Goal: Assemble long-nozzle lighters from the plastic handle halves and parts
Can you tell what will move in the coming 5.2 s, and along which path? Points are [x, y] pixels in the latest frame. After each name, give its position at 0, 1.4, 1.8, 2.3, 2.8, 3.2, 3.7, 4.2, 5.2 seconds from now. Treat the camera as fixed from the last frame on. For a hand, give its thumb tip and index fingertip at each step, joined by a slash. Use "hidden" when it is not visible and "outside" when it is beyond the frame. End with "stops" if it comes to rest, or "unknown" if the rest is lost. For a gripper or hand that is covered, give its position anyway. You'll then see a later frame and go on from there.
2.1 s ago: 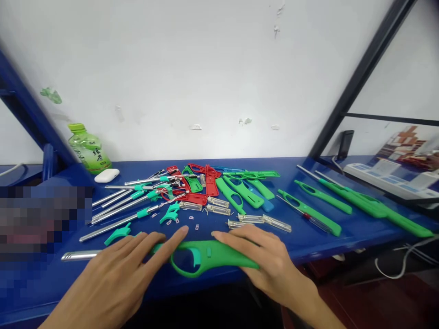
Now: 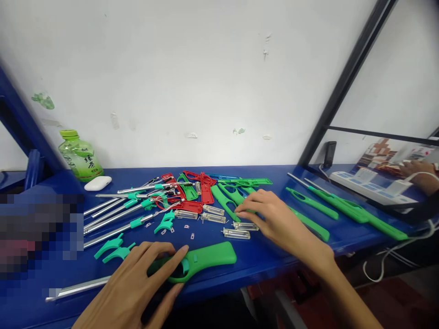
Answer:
tiny screw: hidden hidden [224, 238] [222, 246] hidden hidden hidden hidden [223, 249]
left hand: [172, 283]/[184, 249] [176, 277]/[184, 245] [177, 278]/[184, 244] [175, 279]/[186, 249] [169, 281]/[183, 257] [168, 283]/[180, 256] [168, 279]/[184, 253] [164, 282]/[185, 265] [168, 279]/[184, 252]
right hand: [239, 213]/[235, 216] [225, 223]/[223, 233] [225, 241]/[212, 232] [225, 249]/[212, 246] [226, 246]/[211, 244] [223, 248]/[205, 244] [224, 249]/[205, 246] [218, 255]/[202, 249] [296, 222]/[305, 229]

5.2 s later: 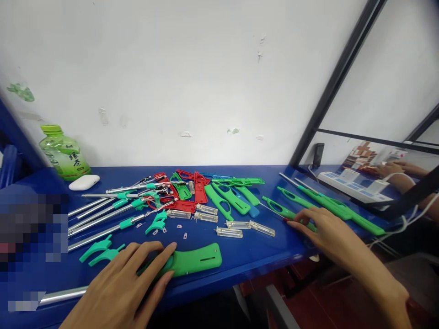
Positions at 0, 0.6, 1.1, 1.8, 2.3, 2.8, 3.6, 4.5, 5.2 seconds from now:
small red-handled screwdriver: [289, 221] [271, 210] [238, 220] [221, 231] [218, 228] [222, 227] [222, 231] [225, 220] [222, 223]
right hand: [287, 220]/[295, 227] [285, 198]/[281, 205] [237, 211]/[232, 219] [218, 228]/[208, 206] [220, 221]/[208, 204] [217, 222]/[214, 205] [226, 225]/[208, 206] [225, 214]/[222, 196] [220, 218]/[215, 201]

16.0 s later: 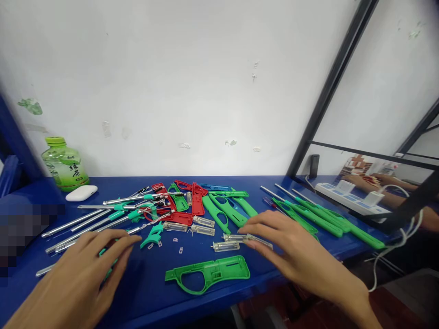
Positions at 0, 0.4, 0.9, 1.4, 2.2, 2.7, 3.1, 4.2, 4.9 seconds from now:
green plastic handle half: [209, 272] [211, 272] [209, 273] [206, 281] stops
metal nozzle tube with teal collar and wires: [113, 240] [119, 235] [107, 228] [118, 251] [141, 298] [142, 296] [146, 291] stops
left hand: [131, 252]/[140, 241] [132, 229]/[132, 229] [127, 227]/[126, 215] unknown
right hand: [248, 243]/[238, 237] [232, 280]/[221, 272] [225, 282]/[218, 271] [222, 288]/[212, 279] [222, 285]/[215, 281] [222, 284]/[216, 282] [223, 284]/[216, 281] [221, 286]/[215, 280] [216, 280]/[211, 284]

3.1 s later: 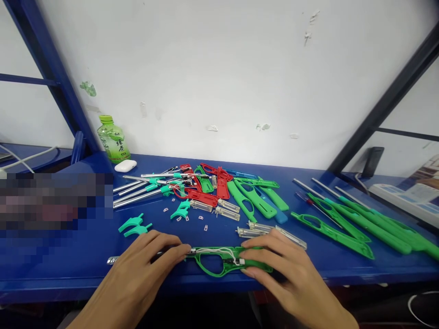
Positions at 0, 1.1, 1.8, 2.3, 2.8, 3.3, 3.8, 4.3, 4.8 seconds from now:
teal plastic trigger: [139, 229] [139, 229] [139, 229] [139, 230] [198, 261] [215, 263] [217, 264] [220, 265] [223, 262]
left hand: [170, 255]/[191, 250] [164, 253]/[193, 250] [172, 259]/[182, 240] [130, 230]/[136, 224] [174, 263]/[196, 252] [185, 256]/[216, 251] [194, 250]/[216, 255] [196, 250]/[221, 257] [202, 248]/[223, 253]
right hand: [247, 266]/[240, 262] [246, 269]/[239, 261] [241, 261]/[235, 263] [241, 261]/[234, 261] [241, 258]/[236, 261] [241, 258]/[238, 261] [238, 261]/[237, 262] [240, 265]/[239, 264] [243, 259]/[240, 261]

